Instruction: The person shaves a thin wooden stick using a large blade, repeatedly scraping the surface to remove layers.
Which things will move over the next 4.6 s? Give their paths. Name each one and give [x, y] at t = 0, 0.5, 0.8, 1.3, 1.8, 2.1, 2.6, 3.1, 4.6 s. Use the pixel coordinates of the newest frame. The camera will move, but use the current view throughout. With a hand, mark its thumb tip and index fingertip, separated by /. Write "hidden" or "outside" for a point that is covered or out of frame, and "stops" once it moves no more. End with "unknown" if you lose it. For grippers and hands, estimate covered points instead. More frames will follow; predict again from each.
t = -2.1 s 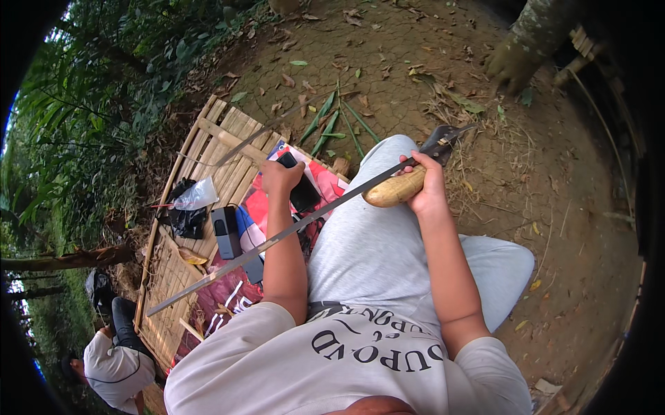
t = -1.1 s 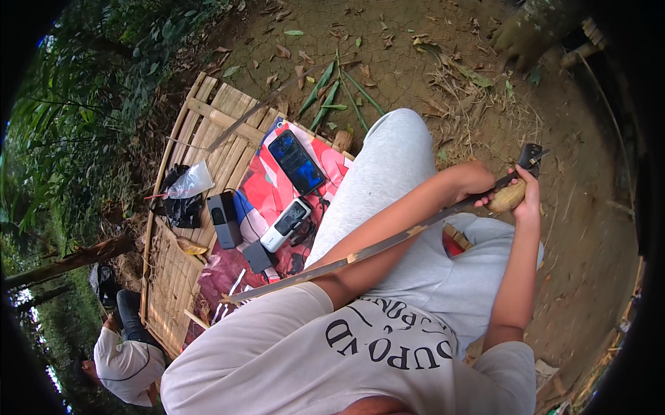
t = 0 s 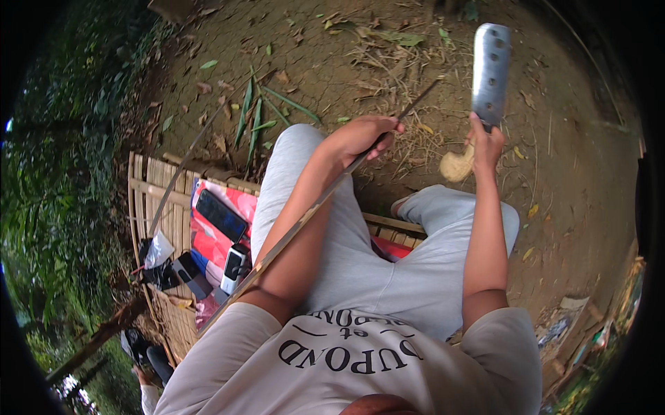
machete with perforated blade and wooden handle: [485, 106] [447, 114] [438, 116] [410, 120] [422, 118] [412, 119] [414, 123] [404, 128] [414, 135]
thin bamboo stick: [332, 189] [345, 196] [333, 198] [325, 192] [329, 181] [326, 180] [332, 181] [332, 184] [314, 193]
left hand: [394, 120]/[403, 133] [393, 149]/[402, 163] [378, 155]/[394, 165] [373, 148]/[389, 158] [371, 143]/[385, 152] [368, 142]/[382, 149] [378, 141]/[391, 150] [377, 145]/[390, 152] [386, 140]/[399, 147]
right hand: [473, 115]/[472, 125] [447, 116]/[449, 140] [432, 118]/[437, 142] [411, 120]/[417, 148] [433, 113]/[427, 145] [430, 115]/[421, 143] [432, 122]/[419, 145] [422, 121]/[413, 150] [406, 129]/[409, 154]

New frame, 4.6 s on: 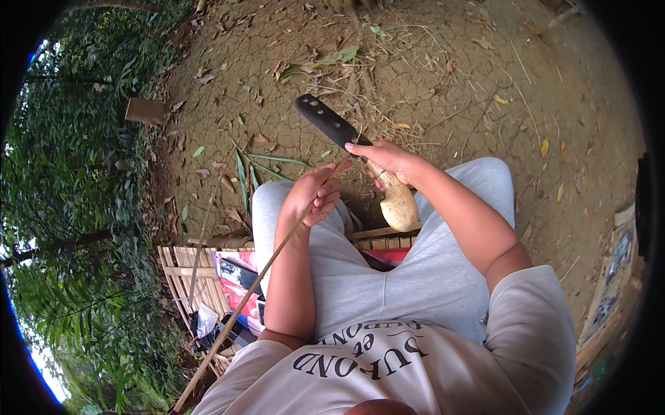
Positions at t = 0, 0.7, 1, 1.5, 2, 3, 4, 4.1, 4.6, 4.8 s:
machete with perforated blade and wooden handle: [359, 146] [352, 152] [355, 151] [353, 128] [370, 111] [391, 110] [396, 110] [394, 111] [372, 132] [367, 138]
thin bamboo stick: [291, 234] [285, 248] [288, 246] [315, 202] [321, 177] [300, 200] [295, 214] [296, 214] [319, 199] [313, 209]
left hand: [331, 165]/[350, 164] [326, 167]/[343, 165] [329, 163]/[346, 162] [330, 147]/[345, 155] [329, 152]/[347, 158] [318, 170]/[338, 158] [314, 176]/[331, 168] [315, 176]/[333, 168] [327, 164]/[345, 161] [327, 164]/[345, 160]
right hand: [348, 145]/[364, 165] [349, 142]/[362, 167] [354, 141]/[364, 168] [355, 127]/[365, 156] [366, 114]/[376, 138] [400, 93]/[404, 127] [400, 100]/[406, 127] [398, 101]/[404, 129] [384, 113]/[387, 144] [376, 118]/[381, 150]

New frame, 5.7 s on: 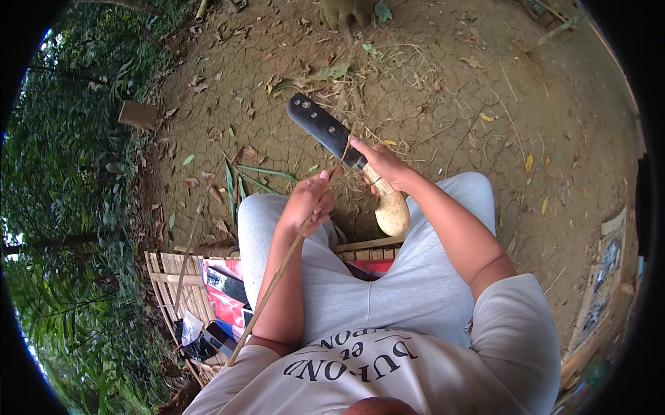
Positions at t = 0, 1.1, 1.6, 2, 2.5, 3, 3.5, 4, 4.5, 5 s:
machete with perforated blade and wooden handle: [351, 154] [361, 173] [376, 139] [381, 142] [398, 135] [401, 118] [370, 142] [355, 151] [349, 153] [364, 141]
thin bamboo stick: [304, 224] [307, 202] [306, 202] [336, 201] [342, 190] [306, 191] [302, 208] stops
left hand: [326, 172]/[340, 173] [314, 163]/[325, 168] [313, 162]/[325, 165] [347, 171]/[345, 192] [341, 197]/[351, 207] [311, 176]/[325, 177] [308, 184]/[321, 195] [305, 183]/[317, 193] [311, 182]/[328, 189] [309, 185]/[330, 192]
right hand: [352, 141]/[361, 170] [350, 146]/[360, 179] [362, 133]/[373, 153] [364, 140]/[366, 147] [383, 135]/[387, 136] [396, 133]/[404, 136] [362, 141]/[380, 162] [352, 144]/[372, 166] [345, 145]/[363, 168] [356, 140]/[373, 160]

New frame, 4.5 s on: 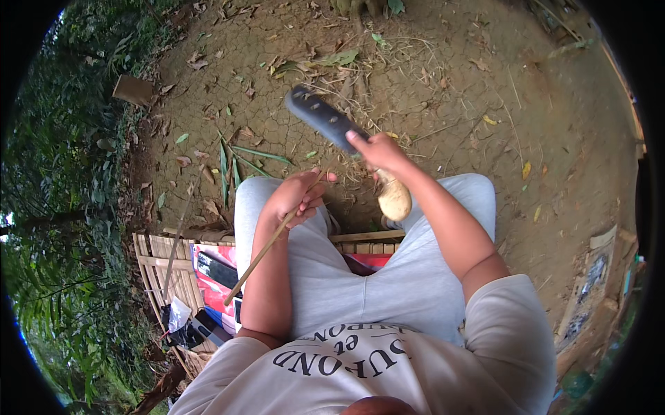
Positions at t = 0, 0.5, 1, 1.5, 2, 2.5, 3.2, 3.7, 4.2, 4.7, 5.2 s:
machete with perforated blade and wooden handle: [354, 143] [371, 132] [364, 139] [357, 143] [375, 130] [355, 147] [356, 146] [353, 147] [361, 149] [396, 126] [395, 123]
thin bamboo stick: [304, 197] [302, 200] [305, 201] [301, 206] [300, 205] [308, 209] [313, 208] [315, 208] [313, 195] [307, 188] [344, 187]
left hand: [316, 170]/[332, 179] [314, 174]/[334, 183] [315, 173]/[332, 181] [317, 173]/[332, 180] [315, 173]/[331, 180] [319, 174]/[330, 179] [329, 171]/[336, 176] [332, 173]/[338, 178] [319, 162]/[332, 169] [313, 157]/[325, 160] [355, 178]/[359, 192]
right hand: [352, 135]/[367, 159] [363, 130]/[378, 152] [354, 139]/[370, 160] [353, 139]/[372, 160] [362, 127]/[377, 150] [350, 143]/[370, 163] [351, 142]/[367, 163] [343, 152]/[368, 169] [350, 133]/[364, 159] [377, 120]/[388, 132] [380, 128]/[379, 126]

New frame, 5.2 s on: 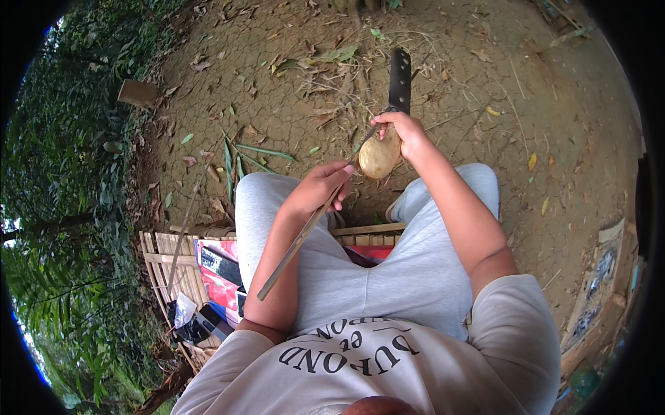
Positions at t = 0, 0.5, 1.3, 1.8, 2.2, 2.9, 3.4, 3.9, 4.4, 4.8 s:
machete with perforated blade and wooden handle: [393, 114] [407, 94] [325, 145] [337, 129] [337, 146] [337, 146] [333, 155] [347, 142] [355, 138] [352, 138]
thin bamboo stick: [343, 178] [342, 161] [310, 149] [334, 159] [329, 168] [317, 168] [315, 174] [313, 167] [307, 166] [302, 165]
left hand: [352, 169]/[357, 182] [332, 170]/[349, 177] [311, 159]/[323, 165] [329, 156]/[344, 171] [324, 161]/[343, 173] [308, 168]/[325, 170] [309, 177]/[323, 178] [304, 166]/[317, 165] [298, 165]/[312, 165] [292, 164]/[307, 165]
right hand: [378, 119]/[377, 118] [397, 107]/[404, 105] [350, 161]/[362, 155] [358, 155]/[364, 147] [364, 167]/[372, 163] [371, 160]/[374, 158] [358, 172]/[363, 172] [371, 159]/[375, 162] stops

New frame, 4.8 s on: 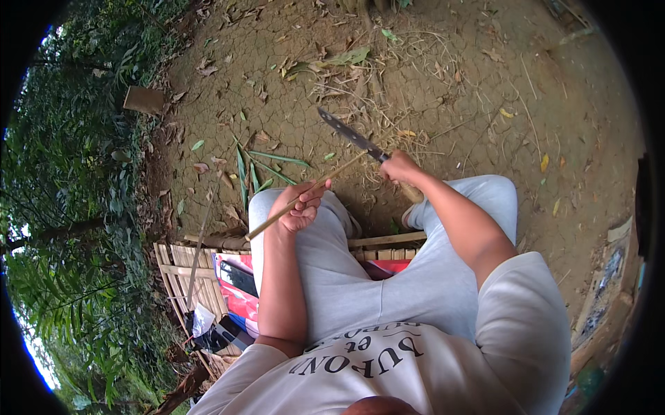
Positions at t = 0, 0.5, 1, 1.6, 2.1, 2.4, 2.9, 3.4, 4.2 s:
machete with perforated blade and wooden handle: [370, 148] [380, 143] [378, 142] [350, 152] [349, 154] [401, 148] [397, 146] [388, 143] [377, 148]
thin bamboo stick: [322, 181] [335, 177] [335, 180] [324, 172] [320, 172] [325, 166] [318, 168] [318, 166] [350, 174]
left hand: [312, 179]/[328, 181] [317, 179]/[331, 182] [323, 181]/[336, 185] [314, 172]/[324, 175] [312, 171]/[322, 172] [311, 170]/[320, 170] [308, 169]/[317, 168] [306, 168]/[316, 166] [354, 170]/[359, 173]
right hand: [385, 168]/[390, 170] [393, 162]/[398, 163] [386, 164]/[388, 169] [379, 166]/[383, 167] [383, 166]/[385, 165] [400, 162]/[402, 165] [399, 159]/[403, 161] [393, 156]/[398, 160] [385, 163]/[389, 166]

